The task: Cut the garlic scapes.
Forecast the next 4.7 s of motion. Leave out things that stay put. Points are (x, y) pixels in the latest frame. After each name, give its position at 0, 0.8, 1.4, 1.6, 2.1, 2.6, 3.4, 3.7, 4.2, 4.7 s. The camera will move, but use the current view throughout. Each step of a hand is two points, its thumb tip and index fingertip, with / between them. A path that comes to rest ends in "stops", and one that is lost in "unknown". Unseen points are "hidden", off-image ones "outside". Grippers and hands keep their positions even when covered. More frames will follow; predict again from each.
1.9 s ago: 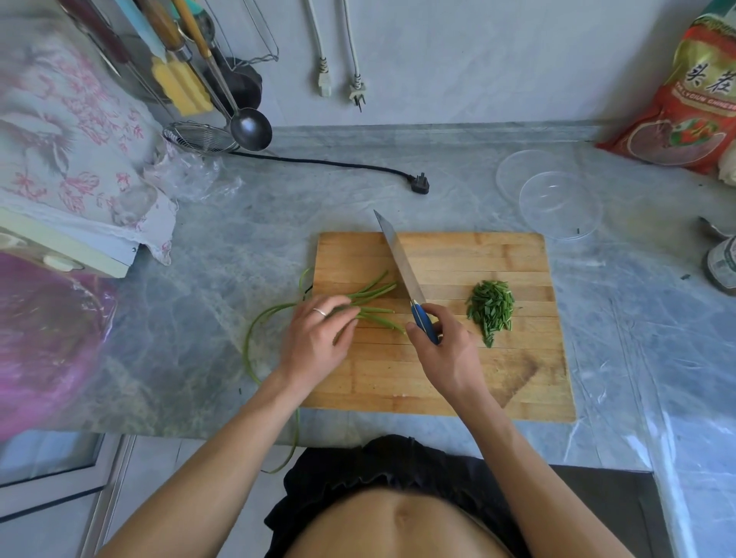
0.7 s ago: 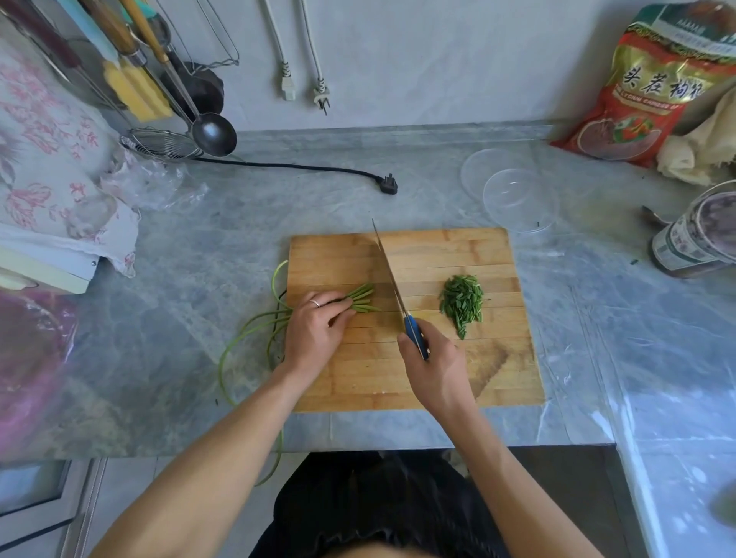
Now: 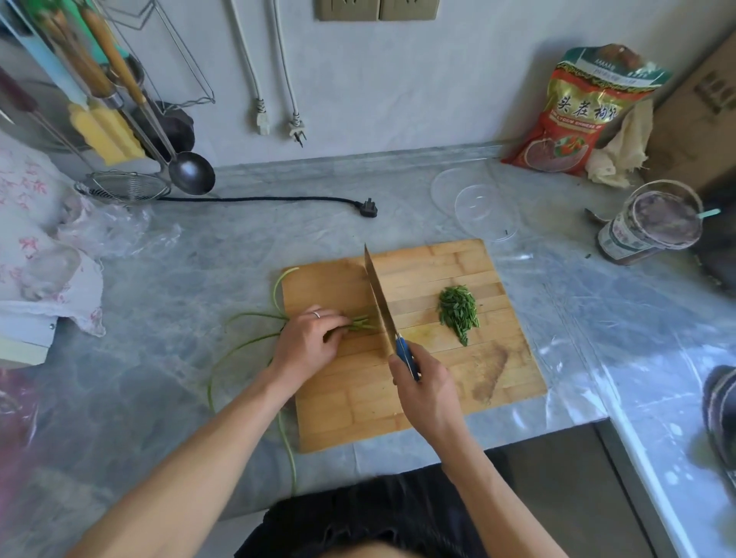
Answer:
cleaver with blue handle: (384, 308) (379, 310) (378, 315) (378, 317) (378, 310) (372, 311) (369, 305) (367, 303) (380, 299) (375, 303)
bunch of long green garlic scapes: (290, 324) (290, 334) (297, 335) (298, 340) (295, 338) (298, 340) (297, 340) (293, 343) (295, 350) (295, 349)
left hand: (340, 330)/(347, 323) (342, 332)/(350, 325) (347, 333)/(356, 322) (348, 333)/(355, 321) (346, 331)/(357, 322) (355, 327)/(360, 315) (354, 328)/(353, 324) (339, 338)/(352, 323) (343, 336)/(350, 323) (347, 332)/(351, 322)
right hand: (395, 357)/(400, 374) (384, 351)/(388, 372) (388, 353)/(385, 372) (386, 355)/(382, 373) (388, 342)/(381, 353) (386, 343)/(386, 365) (385, 334)/(379, 356) (385, 330)/(385, 356) (396, 328)/(399, 355) (396, 332)/(404, 359)

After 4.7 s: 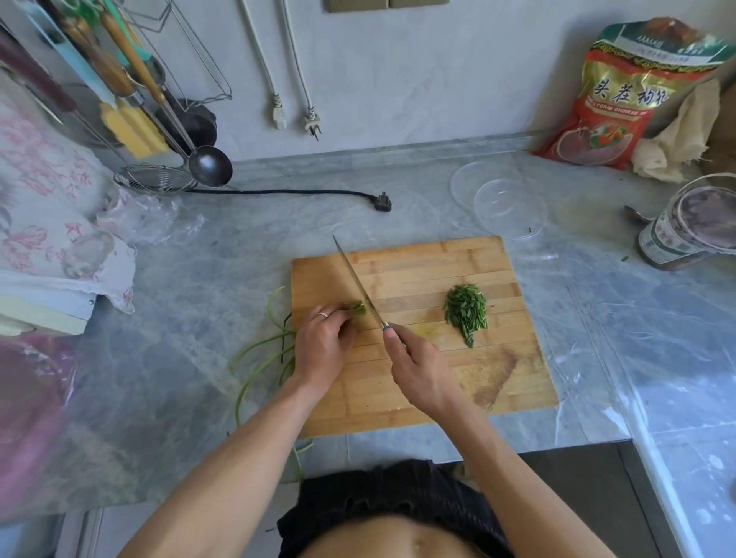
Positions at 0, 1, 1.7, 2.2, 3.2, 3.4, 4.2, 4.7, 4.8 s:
cleaver with blue handle: (367, 297) (359, 307) (358, 306) (359, 309) (350, 309) (348, 311) (347, 308) (361, 309) (360, 308)
right hand: (386, 328)/(392, 356) (379, 332)/(380, 353) (386, 342)/(377, 350) (398, 331)/(375, 354) (371, 340)/(377, 363) (367, 342)/(373, 365) (362, 341)/(363, 350) (375, 336)/(373, 359) (375, 336)/(374, 359)

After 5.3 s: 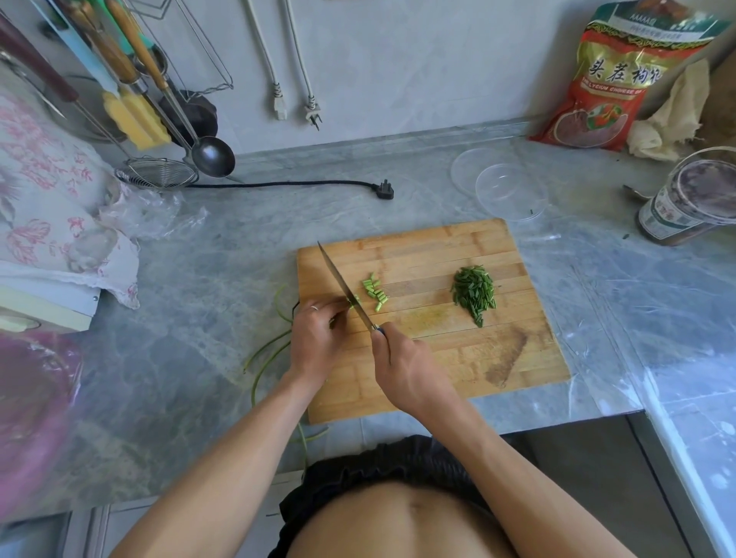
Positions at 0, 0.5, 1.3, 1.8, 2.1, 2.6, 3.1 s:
right hand: (376, 331)/(382, 352) (370, 335)/(371, 342) (378, 325)/(380, 346) (368, 335)/(373, 360) (371, 329)/(376, 352) (364, 325)/(371, 339) (375, 329)/(380, 350)

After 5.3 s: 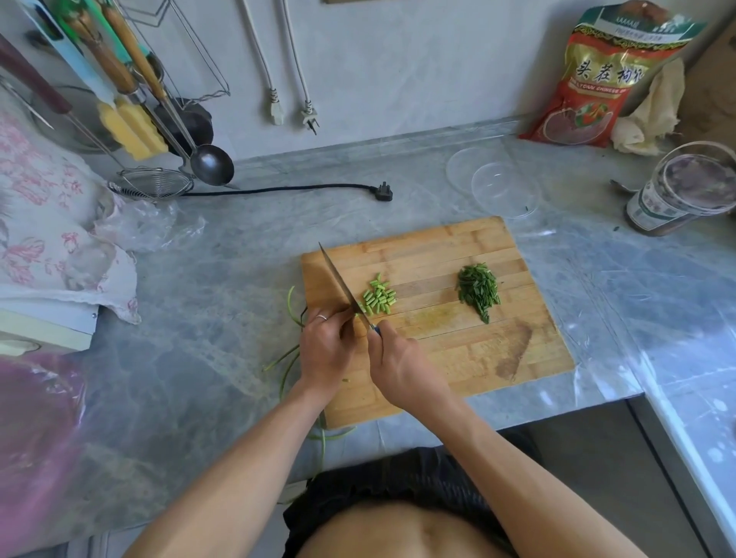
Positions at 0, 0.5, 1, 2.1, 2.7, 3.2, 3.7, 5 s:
cleaver with blue handle: (352, 299) (350, 298) (375, 302) (364, 307) (363, 318) (362, 316) (358, 314) (360, 305)
right hand: (371, 330)/(374, 339) (363, 331)/(369, 343) (392, 331)/(392, 353) (385, 338)/(392, 358) (381, 347)/(389, 362) (379, 351)/(382, 353) (377, 345)/(379, 353) (381, 329)/(387, 350)

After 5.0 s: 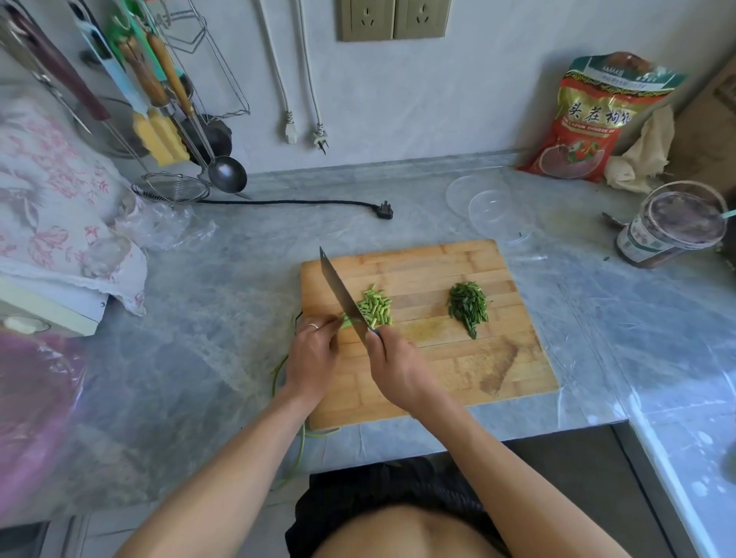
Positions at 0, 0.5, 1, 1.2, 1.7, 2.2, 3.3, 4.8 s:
bunch of long green garlic scapes: (291, 359) (290, 368) (290, 366) (289, 365) (290, 364) (290, 364) (286, 374) (292, 386)
right hand: (368, 332)/(373, 353) (366, 344)/(375, 365) (391, 335)/(365, 359) (356, 331)/(362, 347) (357, 340)/(361, 348) (384, 330)/(379, 355) (380, 324)/(380, 348) (372, 346)/(377, 365)

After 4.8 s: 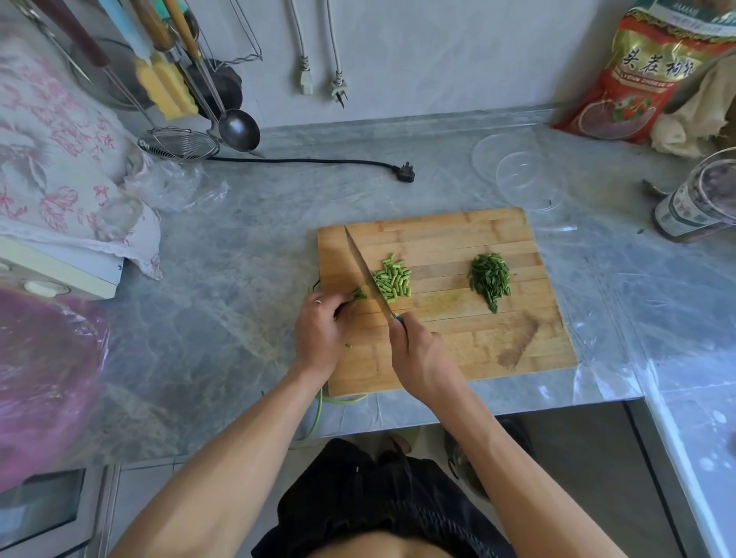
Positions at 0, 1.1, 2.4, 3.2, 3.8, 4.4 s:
cleaver with blue handle: (374, 286) (359, 294) (360, 297) (358, 297) (354, 298) (351, 291)
right hand: (393, 321)/(398, 340) (379, 325)/(383, 342) (377, 335)/(384, 356) (377, 336)/(379, 361) (367, 335)/(372, 351) (366, 327)/(369, 334)

